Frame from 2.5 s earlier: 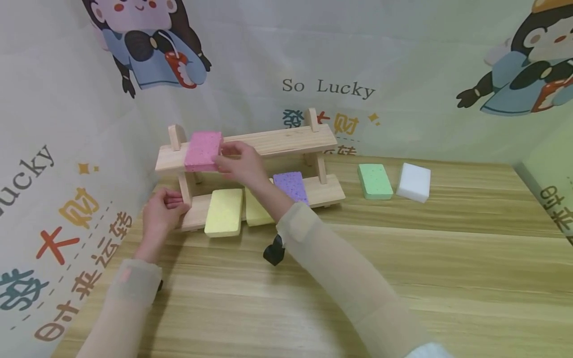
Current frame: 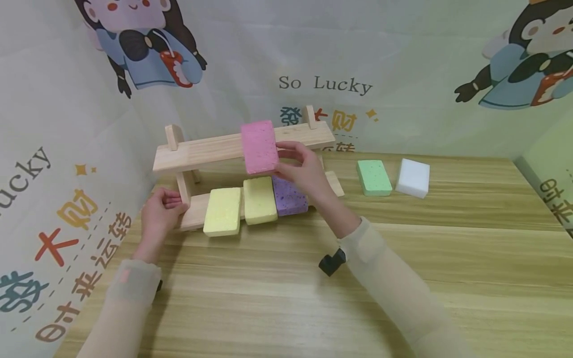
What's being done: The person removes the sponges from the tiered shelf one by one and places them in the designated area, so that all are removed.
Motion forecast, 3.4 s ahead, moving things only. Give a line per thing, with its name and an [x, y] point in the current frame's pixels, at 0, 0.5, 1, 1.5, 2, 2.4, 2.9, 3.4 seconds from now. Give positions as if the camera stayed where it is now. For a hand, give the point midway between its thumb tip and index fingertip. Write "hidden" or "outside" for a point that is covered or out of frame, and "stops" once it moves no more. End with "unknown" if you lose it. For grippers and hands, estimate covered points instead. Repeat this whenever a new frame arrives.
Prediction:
pink sponge: [260, 148] [286, 147] [314, 147] [340, 147] [367, 148] [388, 149] [408, 151] [431, 152]
right hand: [269, 157] [294, 158] [320, 157] [343, 157] [367, 159] [388, 161] [407, 161] [426, 163]

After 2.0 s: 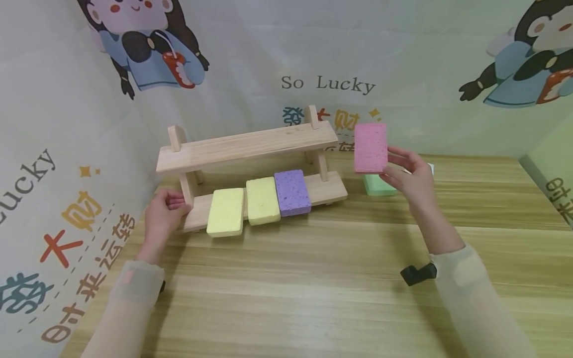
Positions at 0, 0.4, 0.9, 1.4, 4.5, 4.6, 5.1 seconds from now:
pink sponge: [371, 148] [391, 149] [412, 150] [435, 152] [459, 188] stops
right hand: [370, 159] [391, 160] [411, 160] [430, 162] [458, 186] [457, 184] [445, 179]

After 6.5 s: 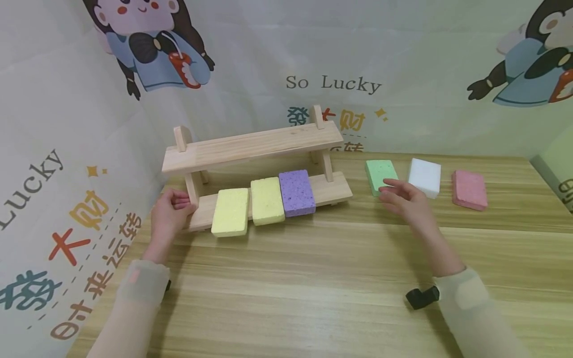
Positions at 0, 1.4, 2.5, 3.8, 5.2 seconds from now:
purple sponge: [296, 193] [297, 193] [304, 193] [345, 195] [388, 208]
right hand: [368, 186] [308, 192] [312, 194] [350, 199] [387, 211]

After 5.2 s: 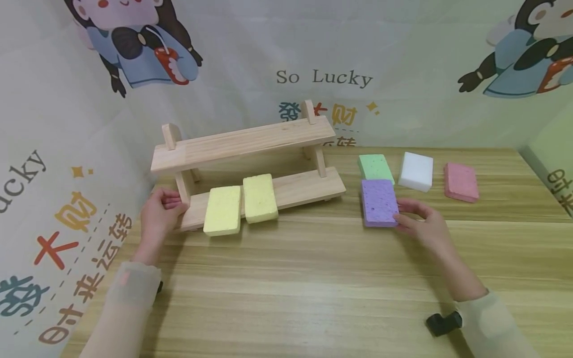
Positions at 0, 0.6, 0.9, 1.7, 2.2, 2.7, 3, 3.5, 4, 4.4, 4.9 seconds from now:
right hand: [380, 206] [383, 208] [383, 208] [388, 207] [388, 200] [371, 194] [356, 192] [331, 193] [307, 199] [290, 200] [276, 200]

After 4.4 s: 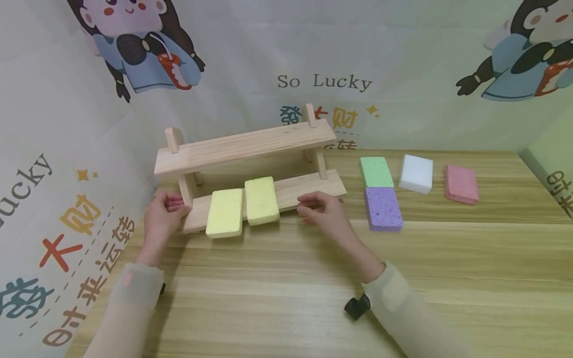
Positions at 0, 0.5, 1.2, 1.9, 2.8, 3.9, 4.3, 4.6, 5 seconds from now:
yellow sponge: [261, 201] [261, 201] [261, 201] [263, 203] [280, 203] [331, 199] [348, 193] [361, 192] [379, 194]
right hand: [291, 203] [278, 203] [269, 202] [272, 204] [290, 206] [339, 203] [353, 198] [365, 197] [380, 201]

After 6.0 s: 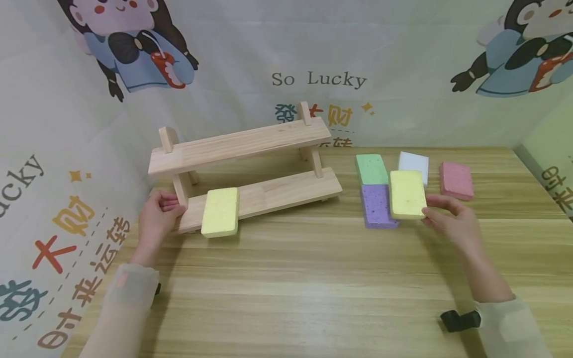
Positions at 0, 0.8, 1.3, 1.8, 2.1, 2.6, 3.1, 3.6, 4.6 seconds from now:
yellow sponge: [407, 195] [415, 202] [415, 206] stops
right hand: [406, 202] [412, 208] [411, 211] [414, 212] [415, 211] [416, 203] [400, 198] [375, 193] [313, 199]

